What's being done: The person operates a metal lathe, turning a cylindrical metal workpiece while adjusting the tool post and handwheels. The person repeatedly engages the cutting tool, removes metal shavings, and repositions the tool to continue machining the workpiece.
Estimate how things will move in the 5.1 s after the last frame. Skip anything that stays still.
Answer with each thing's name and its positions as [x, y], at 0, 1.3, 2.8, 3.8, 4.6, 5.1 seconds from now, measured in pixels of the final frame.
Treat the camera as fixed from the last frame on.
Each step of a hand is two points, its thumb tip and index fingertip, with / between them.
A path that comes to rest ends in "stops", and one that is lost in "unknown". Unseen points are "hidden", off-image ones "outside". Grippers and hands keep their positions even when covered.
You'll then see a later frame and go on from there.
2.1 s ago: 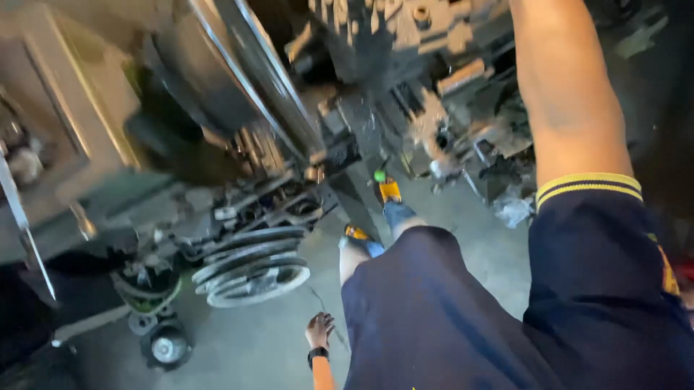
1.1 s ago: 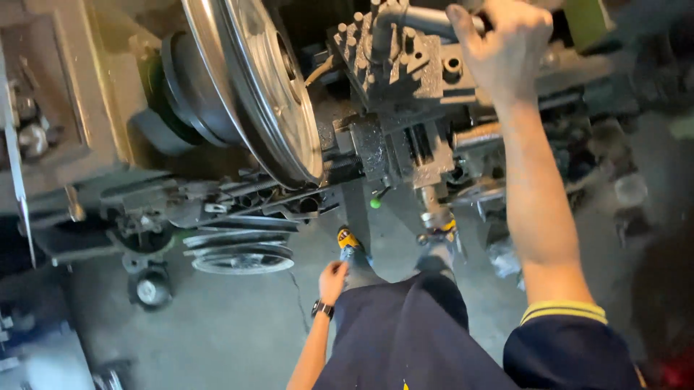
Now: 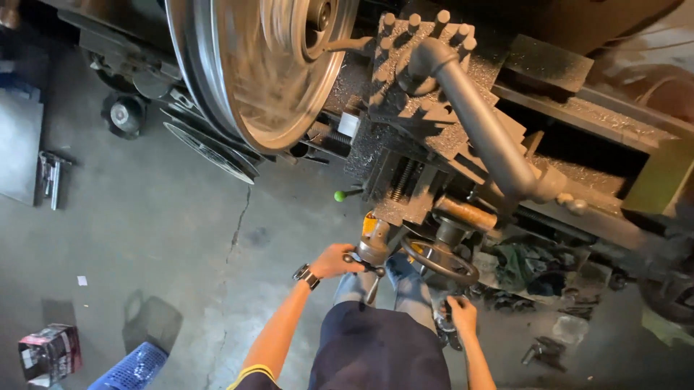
large spoked carriage handwheel: [439, 260] [437, 258] [434, 262] [422, 255] [423, 253] [417, 250]
small cross-slide crank with dial: [371, 256] [368, 250] [368, 254] [351, 246] [351, 247] [357, 246]
left hand: [363, 266]/[356, 261] [364, 264]/[361, 263] [362, 271]/[369, 259] [353, 260]/[335, 260] [364, 256]/[361, 250] [379, 259]/[357, 249]
right hand: [450, 298]/[447, 301] [443, 289]/[451, 292] [414, 283]/[405, 294] [473, 279]/[464, 280] [444, 258]/[454, 261] [446, 258]/[454, 256]

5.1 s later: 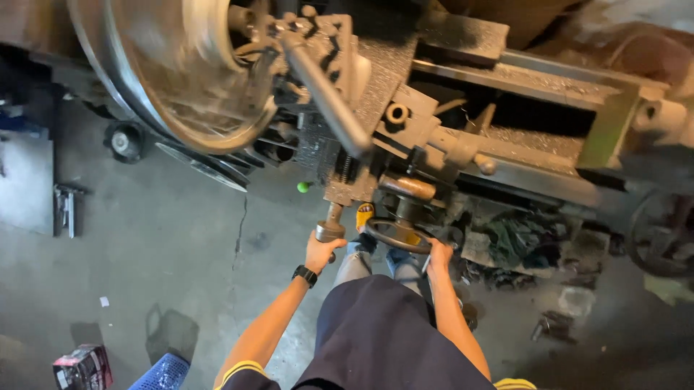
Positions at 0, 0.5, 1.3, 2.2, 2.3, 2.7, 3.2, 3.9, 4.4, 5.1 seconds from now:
left hand: [351, 244]/[332, 237] [347, 242]/[328, 234] [352, 241]/[334, 233] [417, 250]/[407, 263] [416, 239]/[407, 248] [412, 238]/[391, 241] [402, 232]/[389, 232] [397, 234]/[364, 230] [393, 230]/[365, 225] [392, 233]/[373, 231]
right hand: [421, 238]/[431, 235] [422, 235]/[427, 234] [413, 232]/[413, 229] [416, 252]/[424, 234] [413, 252]/[423, 234] [401, 251]/[416, 238] [422, 255]/[431, 241] [408, 250]/[421, 251] [399, 244]/[413, 244] [423, 255]/[433, 236]

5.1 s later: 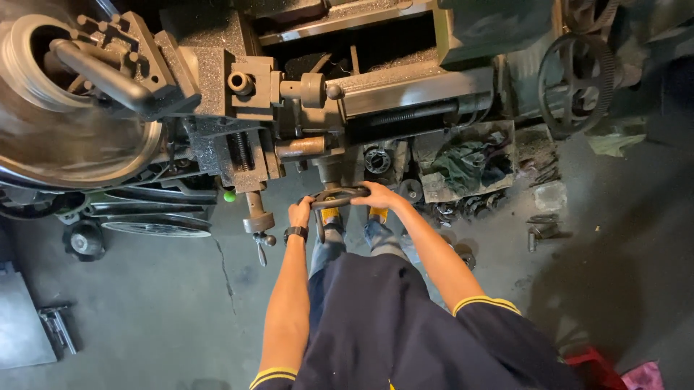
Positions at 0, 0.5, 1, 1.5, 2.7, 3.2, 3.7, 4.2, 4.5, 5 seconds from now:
left hand: [317, 198]/[306, 206] [306, 197]/[295, 206] [335, 194]/[303, 205] [325, 194]/[300, 203] [335, 188]/[328, 204] [328, 192]/[332, 202] [322, 194]/[323, 204] [329, 193]/[336, 202] [339, 187]/[328, 204] [328, 194]/[330, 205]
right hand: [347, 203]/[358, 185] [339, 204]/[356, 194] [332, 207]/[353, 201] [323, 205]/[348, 203] [337, 205]/[352, 189] [327, 207]/[349, 196] [356, 192]/[364, 197] [348, 199]/[364, 198] [342, 197]/[358, 196] [327, 204]/[354, 191]

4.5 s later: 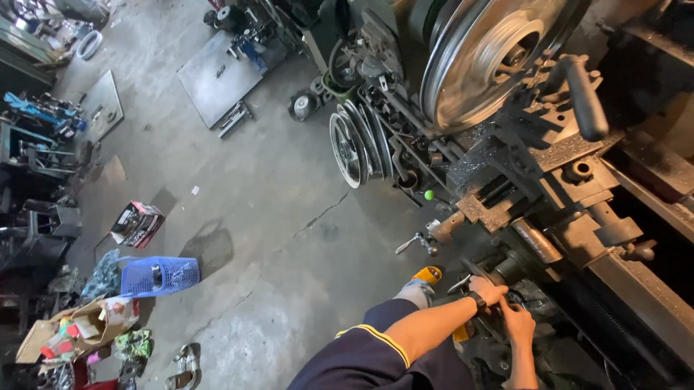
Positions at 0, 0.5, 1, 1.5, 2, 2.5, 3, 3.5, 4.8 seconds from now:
left hand: [507, 287]/[475, 282] [495, 280]/[485, 286] [487, 273]/[483, 279] [488, 269]/[479, 273] [502, 288]/[479, 283] [496, 281]/[485, 283] [488, 273]/[480, 275] [495, 277]/[480, 281] [490, 275]/[476, 276]
right hand: [499, 294]/[502, 309] [489, 284]/[508, 303] [503, 305]/[502, 308] [499, 297]/[506, 311] [497, 299]/[498, 317] [489, 285]/[501, 303] [504, 306]/[501, 304] [495, 295]/[501, 310] [501, 301]/[516, 304]

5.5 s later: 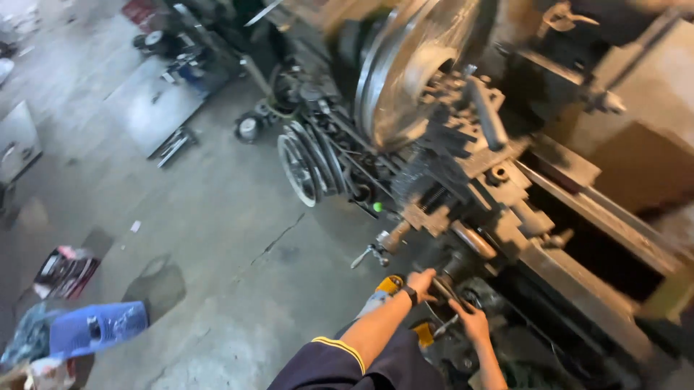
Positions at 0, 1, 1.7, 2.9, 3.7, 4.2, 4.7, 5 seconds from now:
large spoked carriage handwheel: [444, 295] [439, 297] [438, 297] [441, 284] [435, 279] [436, 279] [436, 279] [436, 286]
left hand: [435, 271]/[432, 277] [439, 277]/[430, 283] [433, 274]/[429, 294] [390, 268]/[377, 237] [387, 267]/[378, 236] [387, 268]/[380, 237] [385, 269]/[377, 238] [385, 267]/[381, 246]
right hand: [451, 301]/[453, 303] [451, 299]/[459, 310] [444, 294]/[453, 311] [429, 281]/[450, 299] [422, 275]/[440, 297] [422, 273]/[440, 294] [422, 272]/[440, 292] [463, 291]/[470, 311]

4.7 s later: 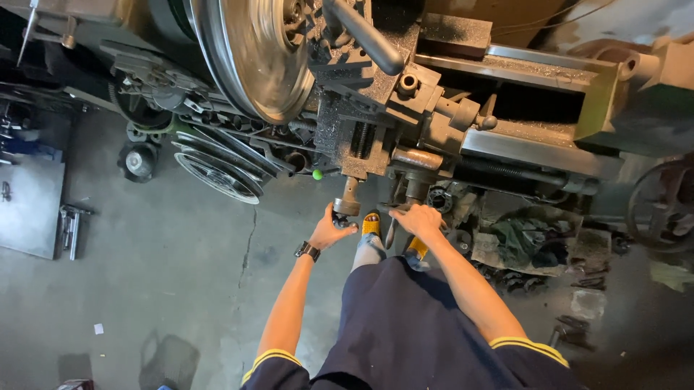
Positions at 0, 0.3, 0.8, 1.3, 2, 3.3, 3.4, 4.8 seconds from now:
large spoked carriage handwheel: [404, 210] [408, 212] [411, 213] [423, 220] [416, 217] stops
left hand: [356, 229]/[332, 203] [355, 227]/[340, 208] [367, 224]/[347, 190] [414, 223]/[399, 213] [432, 224]/[420, 213] [435, 222]/[416, 207] [437, 221]/[419, 210] [437, 221]/[428, 218]
right hand: [389, 213]/[414, 219] [432, 203]/[446, 214] [438, 212]/[440, 210] [441, 212]/[442, 214] [438, 208]/[446, 215] [439, 206]/[439, 213] [433, 206]/[433, 212] [437, 210]/[439, 212]

